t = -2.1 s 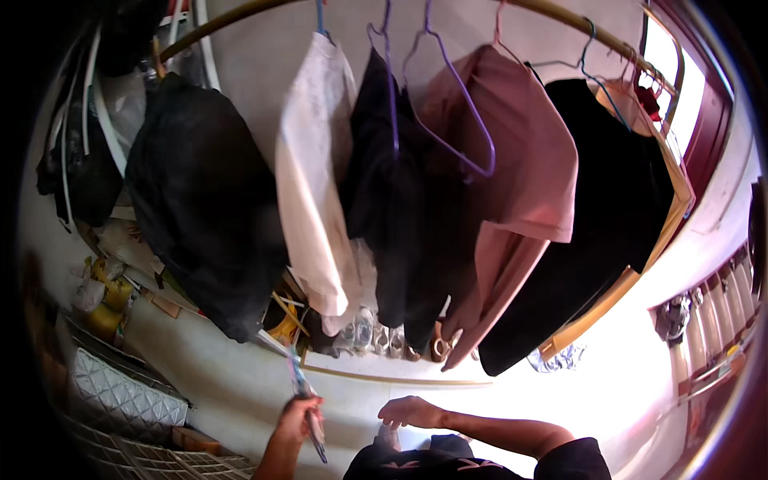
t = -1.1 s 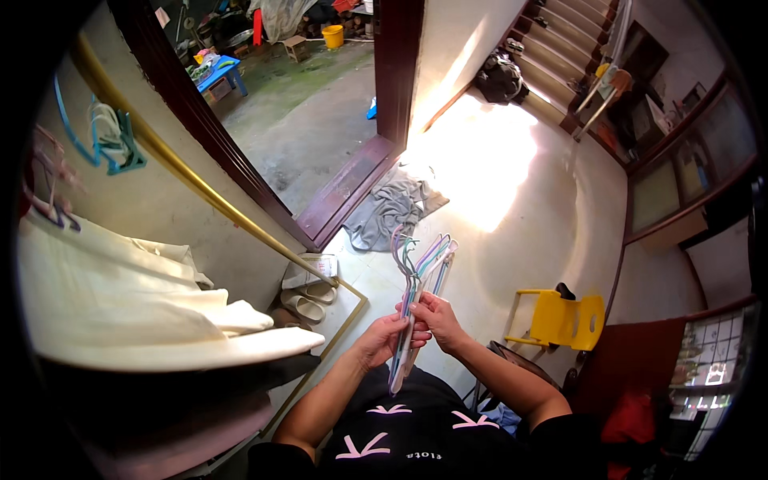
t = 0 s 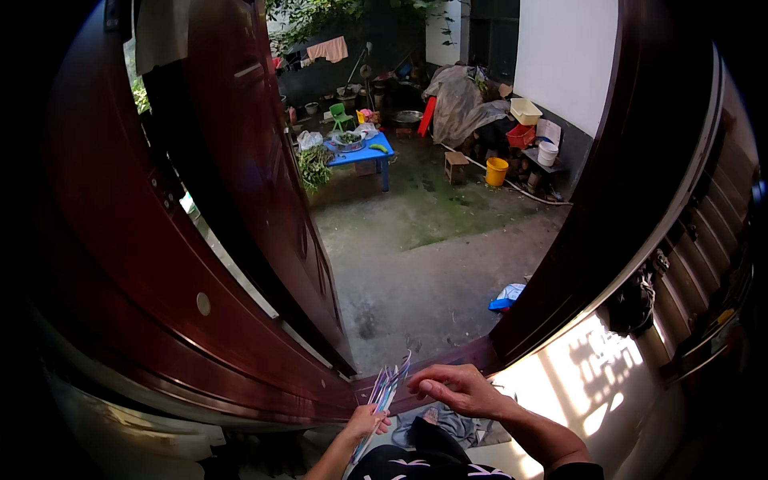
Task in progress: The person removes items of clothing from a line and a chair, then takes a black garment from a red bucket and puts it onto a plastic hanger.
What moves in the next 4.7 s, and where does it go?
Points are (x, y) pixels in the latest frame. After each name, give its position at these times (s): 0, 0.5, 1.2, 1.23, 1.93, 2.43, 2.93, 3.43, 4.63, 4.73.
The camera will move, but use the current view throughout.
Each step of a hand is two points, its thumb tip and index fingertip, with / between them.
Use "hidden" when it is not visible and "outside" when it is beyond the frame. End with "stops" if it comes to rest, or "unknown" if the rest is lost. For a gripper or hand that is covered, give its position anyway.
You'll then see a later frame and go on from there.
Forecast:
bunch of plastic hangers: (382, 402) (383, 323) (365, 237) (369, 235) (376, 178) (400, 146) (418, 125) (414, 113) (369, 103) (363, 102)
left hand: (385, 412)/(387, 415) (380, 348)/(382, 347) (373, 239)/(374, 242) (375, 237)/(376, 240) (378, 177)/(379, 180) (401, 148)/(404, 151) (417, 132)/(419, 133) (417, 121)/(418, 121) (380, 107)/(379, 108) (375, 105)/(374, 106)
right hand: (425, 386)/(413, 386) (504, 240)/(410, 159) (395, 151)/(390, 157) (401, 152)/(395, 157) (390, 180)/(387, 190) (401, 144)/(395, 151) (415, 124)/(413, 127) (413, 115)/(411, 117) (372, 103)/(371, 104) (367, 102)/(366, 103)

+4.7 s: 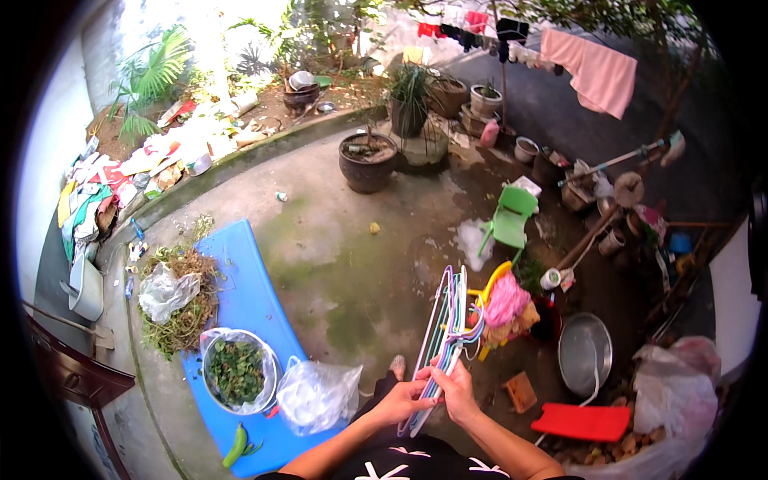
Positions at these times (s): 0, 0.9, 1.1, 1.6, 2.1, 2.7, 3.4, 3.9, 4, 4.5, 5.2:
bunch of plastic hangers: (444, 342) (543, 164) (545, 139) (560, 113) (561, 114) (577, 120) (569, 86) (576, 100) (578, 103) (583, 116) (578, 97)
pale pink printed garment: (606, 78) (606, 78) (606, 78) (606, 78) (606, 78) (606, 78) (606, 78) (606, 78) (607, 79) (604, 67) (584, 63)
left hand: (433, 402)/(439, 396) (445, 207)/(447, 210) (430, 200)/(431, 202) (437, 152)/(437, 155) (482, 119)/(484, 121) (547, 67)/(547, 63) (544, 42)/(546, 39) (589, 77)/(593, 74) (597, 76)/(600, 74) (591, 27)/(591, 27) (567, 53)/(566, 54)
right hand: (436, 369)/(435, 361) (549, 151)/(548, 149) (555, 129)/(551, 127) (569, 106)/(565, 103) (574, 109)/(569, 106) (592, 106)/(591, 113) (578, 81)/(574, 79) (583, 96)/(582, 96) (583, 101)/(582, 101) (591, 113)/(589, 114) (583, 93)/(581, 93)

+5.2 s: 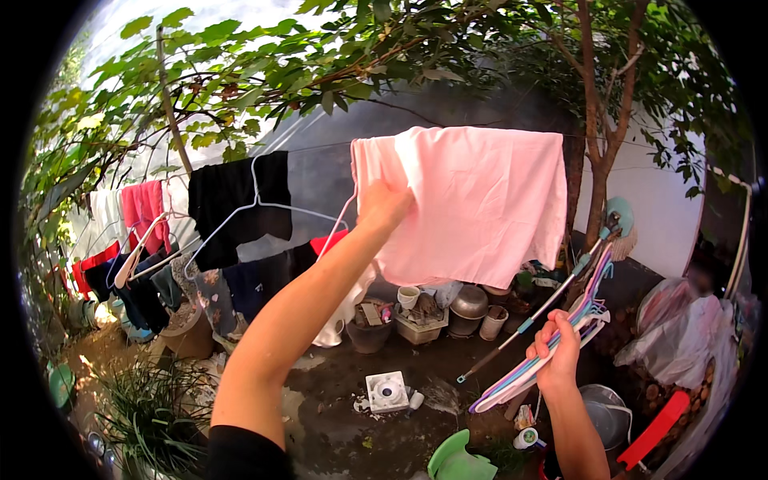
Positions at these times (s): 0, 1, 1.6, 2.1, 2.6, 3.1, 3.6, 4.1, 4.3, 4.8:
bunch of plastic hangers: (562, 336) (591, 252) (595, 276) (513, 310) (623, 312) (643, 327) (655, 333) (602, 317) (600, 330) (580, 320)
pale pink printed garment: (480, 204) (519, 207) (537, 220) (501, 217) (542, 344) (559, 425) (470, 450) (454, 433) (444, 433) (462, 432)
plain pink garment: (374, 166) (416, 162) (424, 183) (439, 214) (474, 236) (495, 265) (517, 411) (482, 396) (472, 401) (473, 390)
left hand: (403, 191)/(392, 190) (409, 92)/(391, 107) (453, 153)/(430, 141) (464, 333)/(464, 324) (433, 196)/(405, 177) (515, 347)/(524, 358) (266, 197)/(264, 203) (220, 160)/(213, 180) (187, 172)/(175, 188) (373, 187)/(352, 187)
right hand: (559, 314)/(553, 315) (564, 227)/(561, 220) (576, 260)/(562, 257) (504, 278)/(491, 264) (554, 336)/(547, 329) (544, 366)/(539, 360) (512, 329)/(503, 322) (513, 325)/(506, 320) (520, 332)/(513, 326) (534, 337)/(527, 333)

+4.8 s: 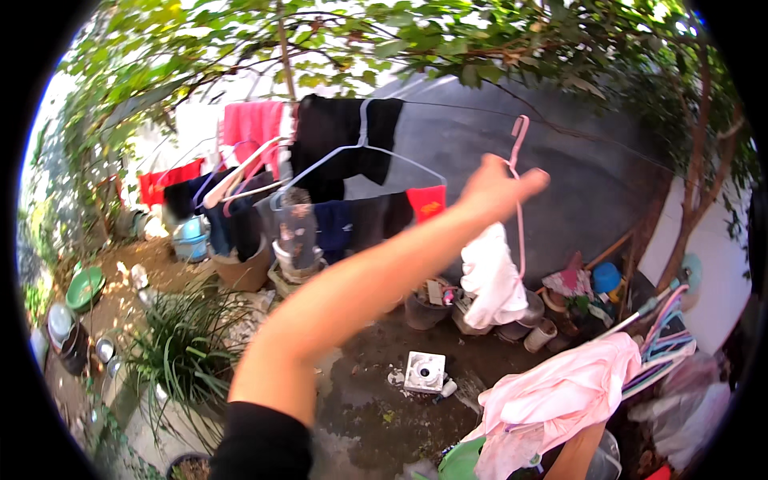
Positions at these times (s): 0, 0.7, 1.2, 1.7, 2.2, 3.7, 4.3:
bunch of plastic hangers: (658, 350) (654, 336) (626, 316) (602, 315) (543, 429) outside outside
pale pink printed garment: (528, 430) (523, 423) (560, 417) (555, 457) (402, 461) outside outside
plain pink garment: (564, 390) (565, 387) (589, 387) (580, 410) (461, 410) outside outside
pink hanger with white socks: (494, 266) (492, 278) (398, 228) (405, 218) stops
left hand: (538, 177)/(504, 168) (505, 180)/(510, 185) (386, 179)/(386, 173) (527, 435)/(548, 358) (419, 396)/(441, 396) outside outside
right hand: (620, 355)/(614, 350) (624, 355)/(621, 346) (634, 336)/(631, 335) (615, 367)/(610, 364) (536, 393)/(526, 393) outside outside

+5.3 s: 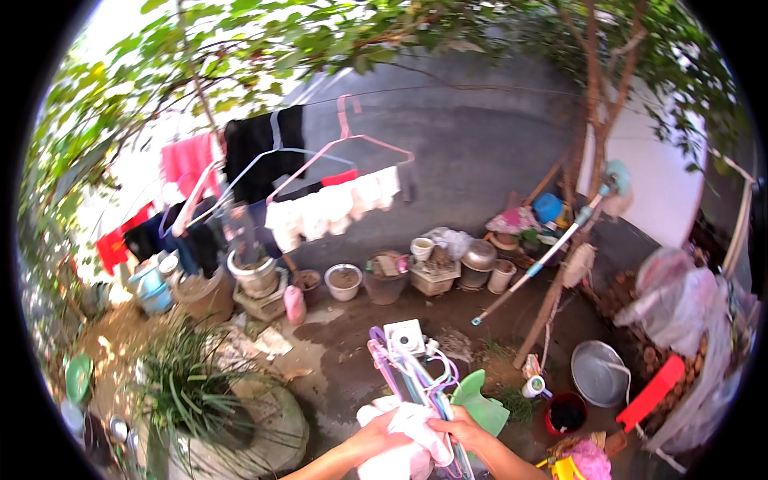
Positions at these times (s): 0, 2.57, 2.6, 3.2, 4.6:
pale pink printed garment: (390, 456) outside outside hidden hidden

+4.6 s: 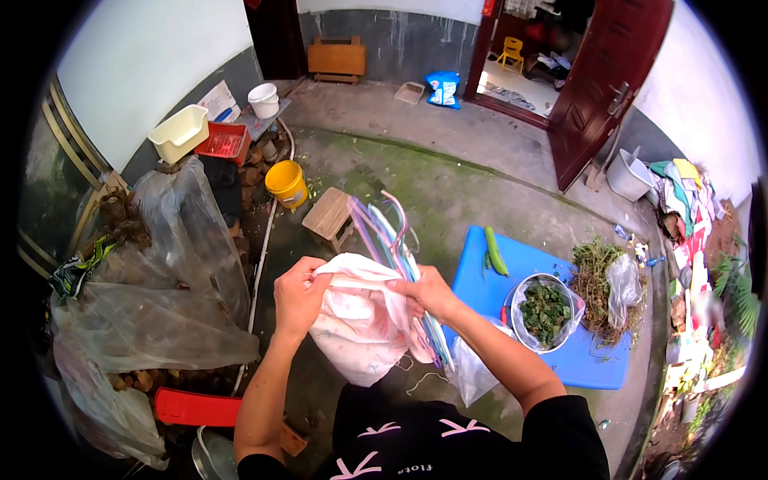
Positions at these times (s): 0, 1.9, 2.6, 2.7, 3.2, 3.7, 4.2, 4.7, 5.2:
bunch of plastic hangers: (398, 262) (521, 80) (549, 87) (549, 87) (550, 70) (550, 69) (531, 43) (542, 38) (532, 30)
pale pink printed garment: (360, 348) (435, 80) (488, 72) (489, 71) (492, 57) (504, 48) (525, 41) (509, 36) (517, 34)
plain pink garment: (366, 300) (485, 76) (513, 72) (514, 71) (517, 61) (508, 48) (524, 40) (529, 40) (524, 31)
left hand: (329, 272)/(327, 269) (458, 64)/(467, 77) (482, 57)/(484, 61) (483, 55)/(485, 59) (493, 48)/(494, 51) (504, 41)/(505, 43) (523, 34)/(524, 34) (512, 34)/(511, 35) (524, 34)/(522, 33)
right hand: (390, 282)/(394, 287) (520, 75)/(521, 80) (547, 83)/(547, 85) (548, 83)/(547, 85) (546, 68)/(546, 71) (546, 67)/(545, 68) (528, 45)/(529, 45) (537, 38)/(538, 40) (529, 30)/(529, 32)

